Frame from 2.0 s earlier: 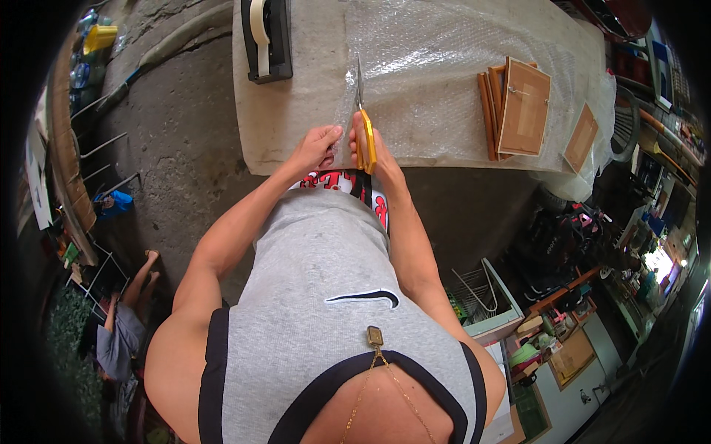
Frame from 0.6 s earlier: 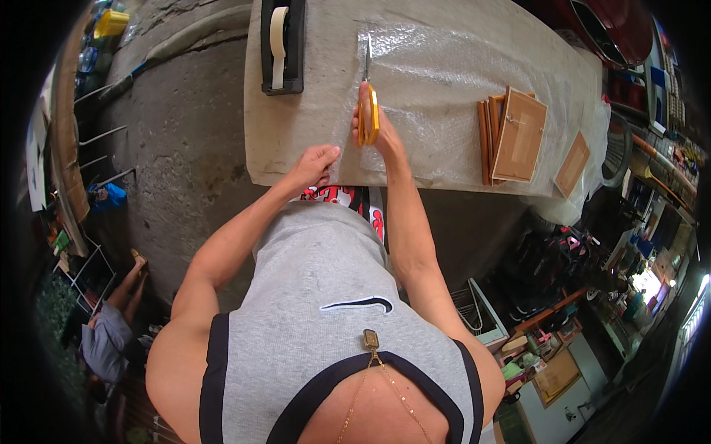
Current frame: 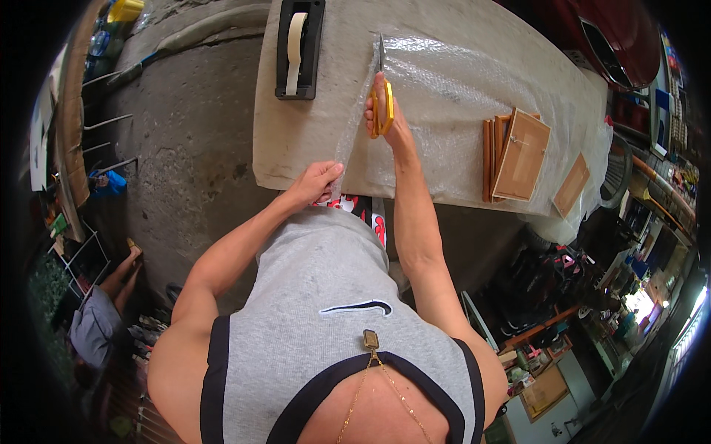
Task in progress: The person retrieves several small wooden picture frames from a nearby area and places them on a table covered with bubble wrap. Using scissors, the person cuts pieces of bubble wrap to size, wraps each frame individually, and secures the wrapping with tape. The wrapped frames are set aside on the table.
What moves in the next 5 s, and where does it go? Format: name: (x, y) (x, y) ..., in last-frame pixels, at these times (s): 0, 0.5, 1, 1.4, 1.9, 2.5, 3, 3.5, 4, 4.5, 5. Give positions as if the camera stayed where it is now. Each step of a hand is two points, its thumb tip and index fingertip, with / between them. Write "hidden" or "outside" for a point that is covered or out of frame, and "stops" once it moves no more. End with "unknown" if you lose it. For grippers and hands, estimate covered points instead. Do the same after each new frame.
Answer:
yellow-handled scissors: (382, 87) (382, 78) (382, 70) (383, 61) (472, 64) (540, 157) (543, 163) stops
wooden picture frame with brown backing: (522, 155) (522, 155) (522, 155) (522, 155) (522, 155) (522, 155) (518, 156) (517, 155) (420, 114) (422, 115) (429, 110)
thin bubble wrap strip: (354, 120) (353, 120) (351, 129) (349, 130) (315, 181) (349, 213) (433, 183) (473, 147) (363, 117) hidden hidden
left hand: (342, 163)/(331, 182) (341, 173)/(332, 191) (338, 183)/(328, 200) (335, 192)/(325, 206) (316, 156)/(320, 158) (355, 225)/(347, 235) (456, 159)/(444, 153) (480, 154)/(470, 159) (379, 126)/(368, 130) (379, 163)/(363, 159) (377, 164)/(359, 164)
right hand: (381, 77)/(372, 107) (383, 66)/(371, 97) (385, 59)/(373, 88) (386, 48)/(374, 78) (463, 63)/(446, 74) (533, 160)/(536, 163) (527, 150)/(528, 146) (523, 145)/(522, 144) (437, 112)/(449, 104) (439, 116)/(447, 109) (458, 109)/(457, 103)

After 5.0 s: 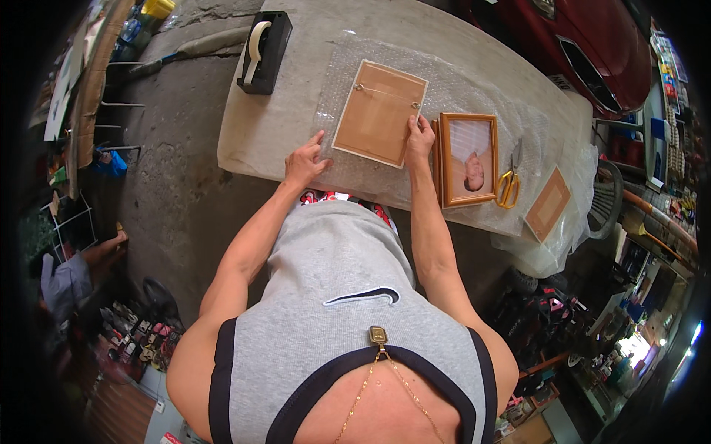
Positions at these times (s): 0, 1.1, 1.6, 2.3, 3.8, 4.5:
wooden picture frame with portrait: (469, 160) (460, 156) (457, 155) (513, 155) (500, 131) (460, 140)
stack of wooden picture frames: (437, 164) (430, 161) (427, 156) (491, 133) (547, 139) (547, 139)
left hand: (328, 163)/(309, 161) (365, 154)/(368, 160) (438, 172)/(415, 163) (498, 163)/(485, 150) (461, 112)/(464, 90) (433, 182)/(451, 158)
right hand: (411, 115)/(413, 112) (484, 157)/(485, 155) (480, 151)/(473, 157) (527, 157)/(520, 156) (531, 135)/(521, 118) (500, 181)/(506, 180)

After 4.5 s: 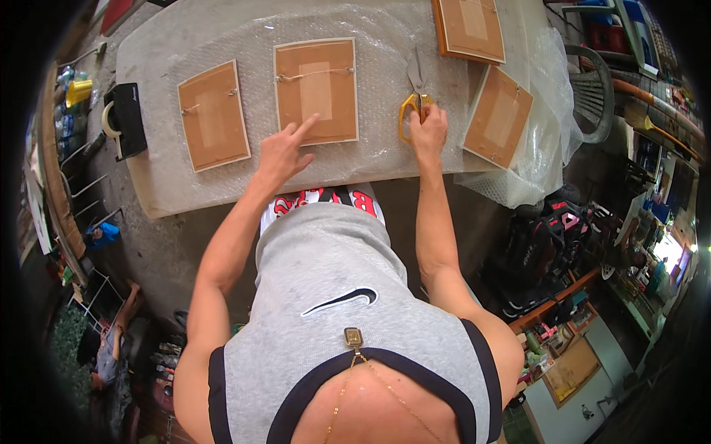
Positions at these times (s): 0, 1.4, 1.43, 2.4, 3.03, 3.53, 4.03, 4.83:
yellow-handled scissors: (417, 100) (414, 221) (413, 223) (399, 205) (407, 193) (411, 192) (411, 188) (409, 151)
wide bubble wrap offcut: hidden hidden hidden (440, 121) (440, 115) (441, 111) (443, 111) (443, 99)
left hand: (310, 150)/(318, 115) (346, 124)/(328, 112) (370, 131)/(358, 117) (435, 166)/(433, 162) (447, 171)/(441, 170) (449, 169)/(446, 164) (455, 165)/(452, 163) (472, 156)/(470, 152)
right hand: (410, 110)/(421, 105) (408, 222)/(410, 226) (407, 226)/(410, 229) (391, 204)/(395, 209) (399, 192)/(398, 199) (403, 186)/(403, 191) (409, 176)/(405, 178) (406, 175)/(403, 161)

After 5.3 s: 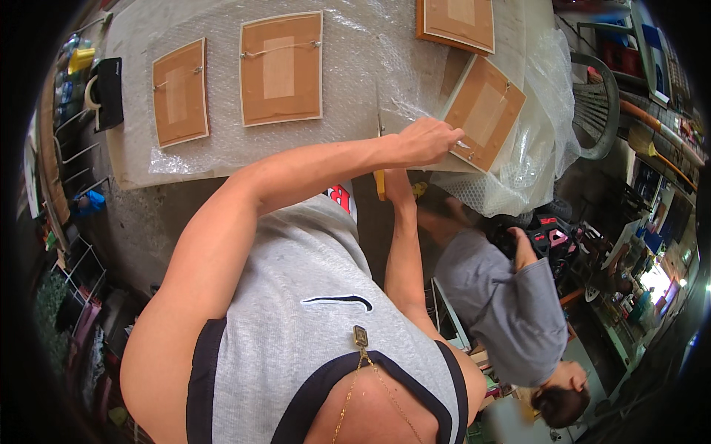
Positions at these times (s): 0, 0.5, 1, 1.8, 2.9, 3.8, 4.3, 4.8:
yellow-handled scissors: (380, 135) (375, 138) (375, 129) (378, 106) (381, 72) (383, 52) (383, 35) (385, 21)
wide bubble wrap offcut: (417, 83) (415, 85) (415, 87) (418, 86) (424, 87) (431, 88) (438, 83) (444, 87)
left hand: (449, 144)/(448, 141) (451, 150)/(448, 145) (453, 153)/(453, 147) (459, 157)/(456, 151) (470, 165)/(470, 157) (477, 175)/(477, 169) stops
right hand: (373, 161)/(375, 152) (371, 159)/(375, 142) (374, 147)/(370, 141) (364, 109)/(365, 130) (376, 72)/(372, 96) (375, 47)/(373, 77) (378, 28)/(373, 58) (381, 11)/(377, 43)

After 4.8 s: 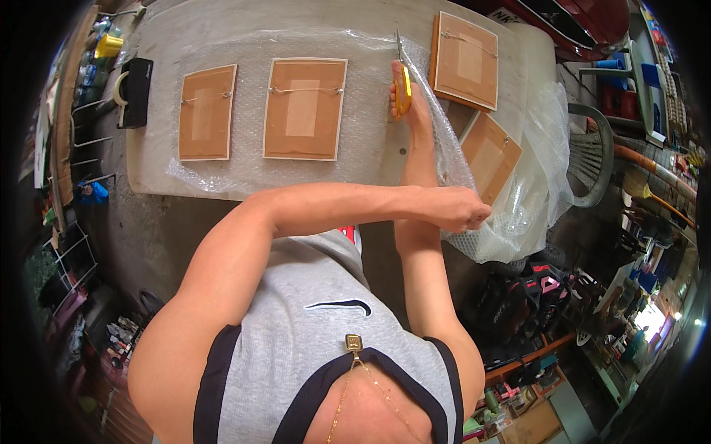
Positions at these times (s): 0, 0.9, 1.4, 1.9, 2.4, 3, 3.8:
yellow-handled scissors: (402, 77) (411, 77) (416, 149) stops
wide bubble wrap offcut: (448, 142) (459, 185) (359, 179) (350, 157) (260, 125) (124, 231) (115, 124)
left hand: (472, 226)/(471, 220) (470, 254)/(459, 246) (283, 163)/(285, 161) (298, 137)/(302, 135) (269, 174)/(223, 137) (128, 233)/(118, 226) (90, 165)/(92, 162)
right hand: (399, 67)/(392, 95) (397, 60)/(401, 84) (405, 143)/(413, 142) (357, 166)/(357, 136) (280, 132)/(286, 129) (117, 229)/(117, 210) (113, 125)/(115, 120)

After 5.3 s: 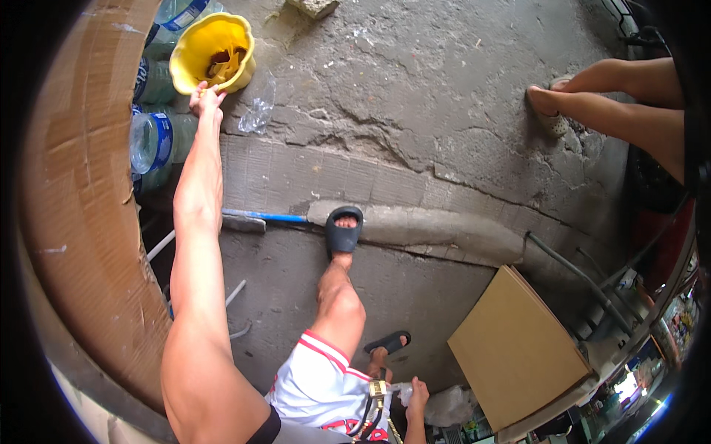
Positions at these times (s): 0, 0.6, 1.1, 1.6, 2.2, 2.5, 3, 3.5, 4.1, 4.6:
wide bubble wrap offcut: (404, 392) (440, 412) (457, 421) (507, 347) hidden hidden hidden hidden hidden hidden
yellow plastic bucket: (213, 55) (456, 389) (461, 423) (510, 349) hidden hidden hidden hidden hidden hidden
left hand: (216, 85)/(207, 82) (420, 389)/(431, 376) (459, 419)/(464, 414) (499, 353)/(501, 344) (511, 391)/(510, 386) (556, 415)/(560, 411) (568, 394)/(577, 387) (564, 402)/(568, 399) (548, 405)/(551, 400) (546, 405)/(552, 398)
right hand: (415, 377)/(411, 382) (449, 416)/(474, 404) outside (467, 425)/(466, 422) (507, 411)/(506, 409) (570, 402)/(571, 399) (584, 384)/(587, 380) (587, 387)/(588, 384) (561, 400)/(566, 393) (563, 398)/(567, 391)

